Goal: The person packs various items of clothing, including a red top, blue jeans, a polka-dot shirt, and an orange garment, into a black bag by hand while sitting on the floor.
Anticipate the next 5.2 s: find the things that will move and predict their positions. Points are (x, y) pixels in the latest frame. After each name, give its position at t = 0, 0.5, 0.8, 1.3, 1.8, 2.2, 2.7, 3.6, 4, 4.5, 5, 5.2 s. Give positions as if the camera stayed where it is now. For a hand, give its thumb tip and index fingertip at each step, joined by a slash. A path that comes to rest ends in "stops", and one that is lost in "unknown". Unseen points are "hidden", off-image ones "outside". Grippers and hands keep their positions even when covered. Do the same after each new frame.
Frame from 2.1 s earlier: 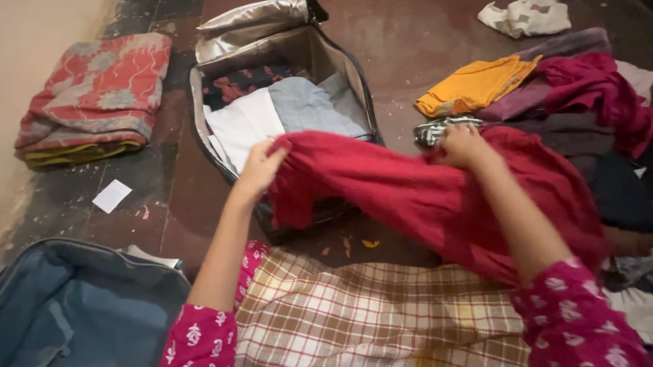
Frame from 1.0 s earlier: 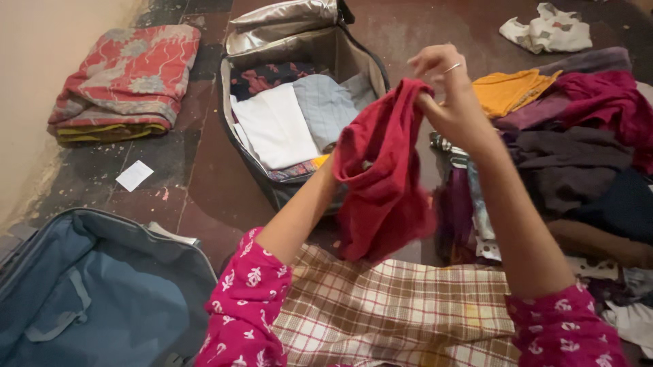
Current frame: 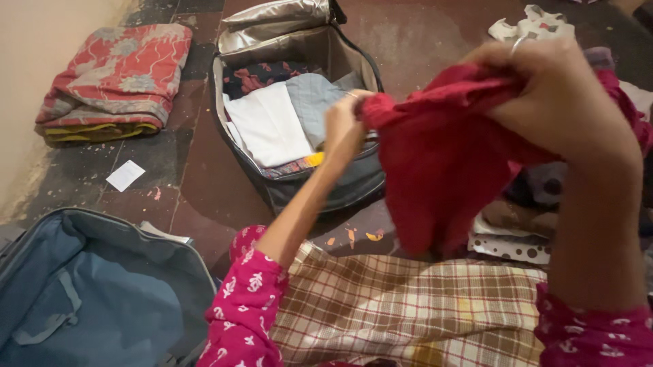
red top: (449, 153) (427, 211) (377, 217) (347, 9) (314, 101) (303, 76) (300, 51) (313, 46) (326, 60) stops
left hand: (373, 112)/(373, 99) (392, 210)/(405, 194) (367, 191)/(376, 189) (324, 11)/outside (316, 135)/(304, 116) (313, 117)/(297, 94) (317, 128)/(308, 114) (319, 124)/(301, 105) (318, 125)/(300, 106) (320, 137)/(302, 115) (310, 144)/(294, 127) (307, 147)/(293, 134)
right hand: (483, 91)/(460, 71) (441, 107)/(464, 62) (402, 230)/(384, 181) (398, 14)/outside (355, 133)/(349, 119) (322, 106)/(320, 80) (341, 88)/(326, 74) (329, 59)/(331, 71) (326, 87)/(330, 88) (328, 95)/(331, 86) (355, 171)/(358, 152) (478, 155)/(483, 142)

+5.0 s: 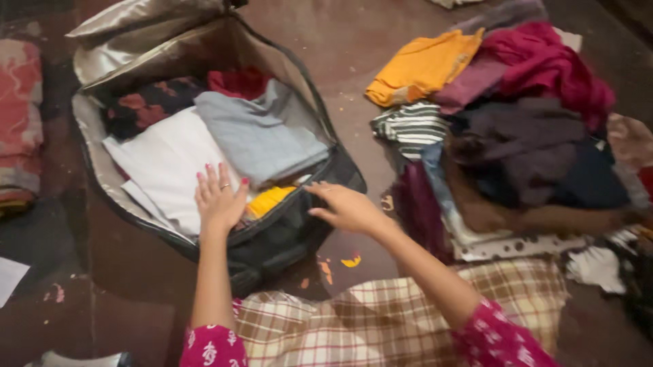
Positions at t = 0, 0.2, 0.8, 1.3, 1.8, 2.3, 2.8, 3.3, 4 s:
dark grey-purple garment: (520, 148) (520, 148) (470, 153) (306, 211) (223, 48) (235, 70) (236, 77) stops
navy blue garment: (594, 178) (594, 178) (594, 178) (594, 178) (594, 178) (594, 178) (594, 178) (594, 178) outside
left hand: (246, 182)/(219, 164) (243, 188)/(220, 173) (364, 226)/(337, 197) (291, 193)/(308, 176) (258, 162)/(237, 142) (257, 161)/(241, 141) (256, 160)/(243, 144) (247, 169)/(236, 152) (431, 192)/(433, 185)
right hand: (313, 212)/(309, 185) (454, 173)/(457, 158) (503, 175)/(501, 155) (330, 224)/(305, 162) (253, 59)/(232, 28) (254, 99)/(250, 83) (256, 118)/(253, 102) (390, 214)/(386, 187) (554, 172)/(564, 159)

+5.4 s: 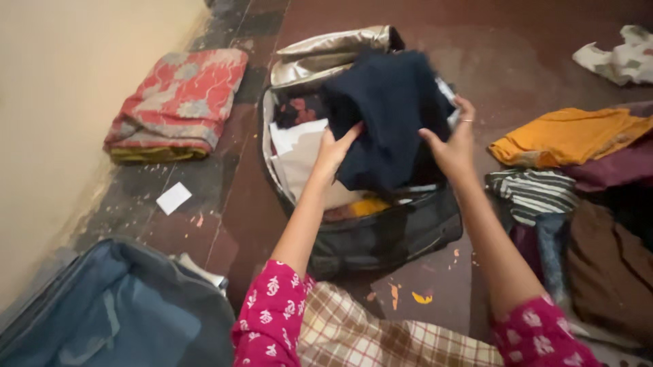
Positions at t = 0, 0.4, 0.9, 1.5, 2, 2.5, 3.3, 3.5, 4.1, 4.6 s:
navy blue garment: (388, 120) (366, 151) (368, 156) (363, 153) (361, 153) (365, 161) (370, 150) stops
brown garment: (610, 270) (610, 270) (610, 270) (610, 270) (610, 270) (610, 270) (644, 266) (617, 207) (385, 228) (368, 272)
left hand: (356, 130)/(354, 120) (350, 163)/(322, 139) (384, 156)/(372, 130) (379, 157)/(368, 131) (380, 216)/(379, 199) (387, 239)/(382, 216) (381, 185)/(368, 161) (394, 186)/(378, 165) (346, 188)/(386, 189) (347, 237)/(374, 240)
right hand: (420, 133)/(457, 100) (400, 160)/(396, 140) (387, 156)/(387, 142) (382, 157)/(386, 141) (384, 191)/(395, 167) (385, 205)/(400, 176) (627, 289)/(628, 260) (641, 206)/outside (385, 283)/(388, 237) (386, 242)/(385, 228)

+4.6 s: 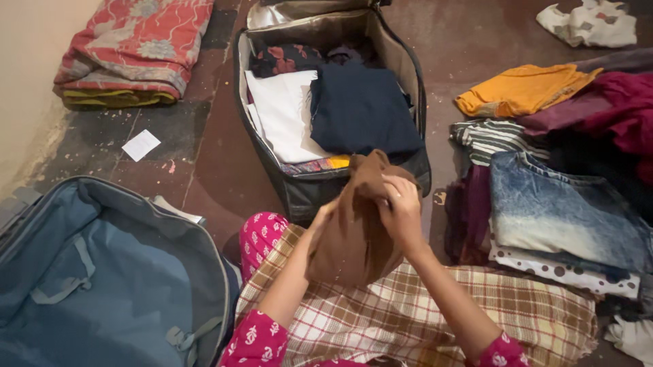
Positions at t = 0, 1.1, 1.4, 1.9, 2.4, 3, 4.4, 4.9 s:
brown garment: (359, 224) (364, 224) (384, 197) outside (353, 62) (354, 71) stops
left hand: (341, 192)/(366, 197) (347, 217)/(346, 189) (358, 182)/(360, 154) (337, 21)/(323, 3) (332, 63)/(328, 33) (349, 64)/(333, 60) (363, 74)/(347, 65) (359, 82)/(341, 68)
right hand: (379, 197)/(380, 183) (401, 209)/(433, 179) (429, 194)/(418, 187) (402, 20)/outside (376, 63)/(388, 51) (356, 61)/(360, 56) (372, 72)/(371, 68) (370, 87)/(375, 78)

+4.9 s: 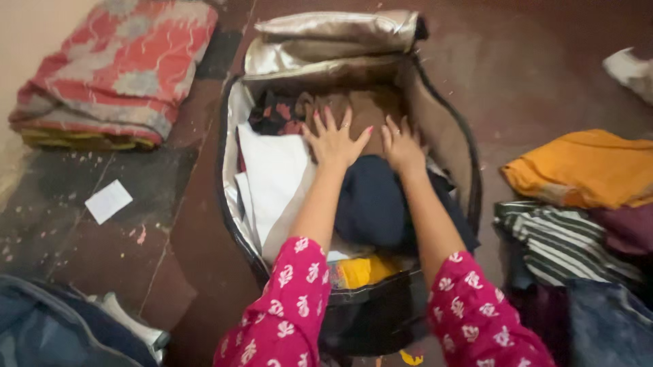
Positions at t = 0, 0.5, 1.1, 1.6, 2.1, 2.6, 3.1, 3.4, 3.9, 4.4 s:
brown garment: (362, 120) (360, 139) (360, 139) (360, 139) (360, 139) (360, 139) hidden hidden hidden hidden
faded blue jeans: (610, 321) (610, 321) (630, 346) outside (486, 270) (397, 55) (347, 104) (347, 112) (347, 108) (344, 115)
left hand: (371, 132)/(347, 109) (327, 168)/(322, 160) outside/(502, 339) outside (480, 331)/(500, 338) (304, 44)/(301, 18) (283, 128)/(271, 89) (286, 125)/(278, 109) (332, 105)/(321, 82) (332, 112)/(321, 95)
right hand: (384, 132)/(391, 118) (403, 221)/(418, 193) outside outside outside (455, 131)/(493, 52) (386, 140)/(358, 96) (376, 136)/(356, 96) (343, 92)/(343, 82) (342, 105)/(342, 95)

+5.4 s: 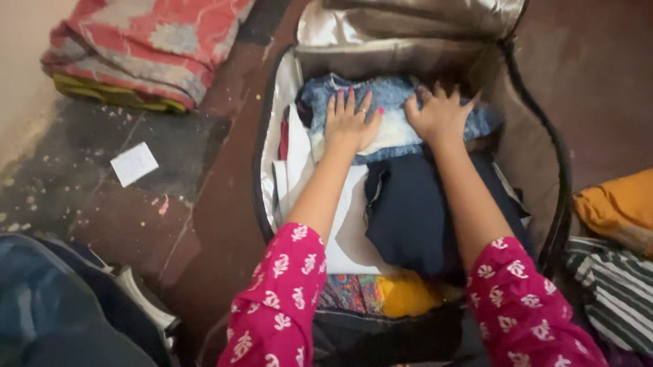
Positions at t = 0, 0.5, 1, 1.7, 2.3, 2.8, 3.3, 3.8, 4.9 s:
faded blue jeans: (393, 118) (389, 126) (375, 141) stops
white polka-dot shirt: outside outside outside outside outside outside outside (513, 354) (358, 173)
left hand: (381, 114)/(368, 91) (382, 116)/(368, 96) (400, 191)/(381, 154) outside/(484, 330) outside outside outside outside (359, 186)/(351, 152)
right hand: (413, 102)/(421, 89) (422, 113)/(426, 97) (423, 208)/(432, 177) outside outside outside outside outside (375, 175)/(380, 138)

